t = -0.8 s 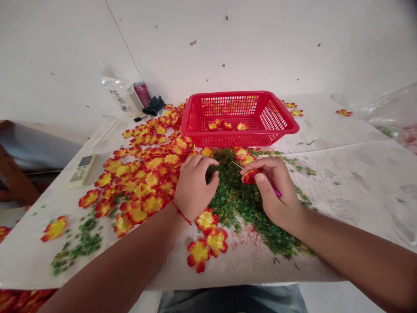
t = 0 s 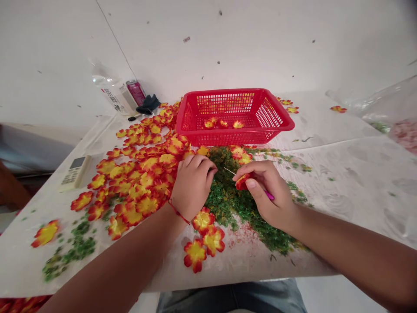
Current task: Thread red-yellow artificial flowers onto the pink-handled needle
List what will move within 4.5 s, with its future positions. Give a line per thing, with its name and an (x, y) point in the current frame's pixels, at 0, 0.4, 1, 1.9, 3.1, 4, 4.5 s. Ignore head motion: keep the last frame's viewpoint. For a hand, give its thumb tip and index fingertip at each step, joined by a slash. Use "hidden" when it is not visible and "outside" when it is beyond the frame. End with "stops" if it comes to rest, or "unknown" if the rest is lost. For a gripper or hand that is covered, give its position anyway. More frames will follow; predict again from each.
pink-handled needle: (263, 190) (263, 190) (264, 190) (267, 193) (258, 185) (254, 181) (254, 183)
red-yellow artificial flower: (243, 182) (242, 182) (244, 182) (245, 183) (235, 180) (235, 180) (235, 185)
left hand: (214, 169)/(215, 171) (214, 171)/(215, 172) (219, 171)/(222, 166) (217, 168)/(221, 170) (223, 179)/(228, 180) (225, 178)/(215, 183) (228, 181)/(234, 177)
right hand: (245, 182)/(240, 175) (244, 183)/(239, 175) (245, 182)/(240, 174) (248, 184)/(243, 176) (236, 182)/(248, 183) (238, 183)/(243, 185) (241, 185)/(245, 186)

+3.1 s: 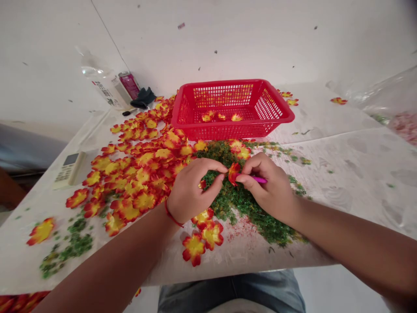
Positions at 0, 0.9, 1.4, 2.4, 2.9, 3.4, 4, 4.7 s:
pink-handled needle: (257, 179) (253, 175) (253, 177) (267, 168) (262, 170) (265, 165) (258, 175) (259, 178)
left hand: (221, 173)/(226, 174) (223, 173)/(212, 177) (226, 175)/(232, 171) (197, 152)/(200, 149) (200, 152)/(205, 151) (211, 166)/(212, 166) (216, 157)/(214, 156) (219, 164)/(213, 158)
right hand: (234, 176)/(247, 177) (236, 177)/(242, 179) (239, 179)/(243, 180) (249, 164)/(245, 166) (246, 165)/(241, 167) (250, 162)/(247, 169) (243, 174)/(235, 171) (243, 176)/(232, 173)

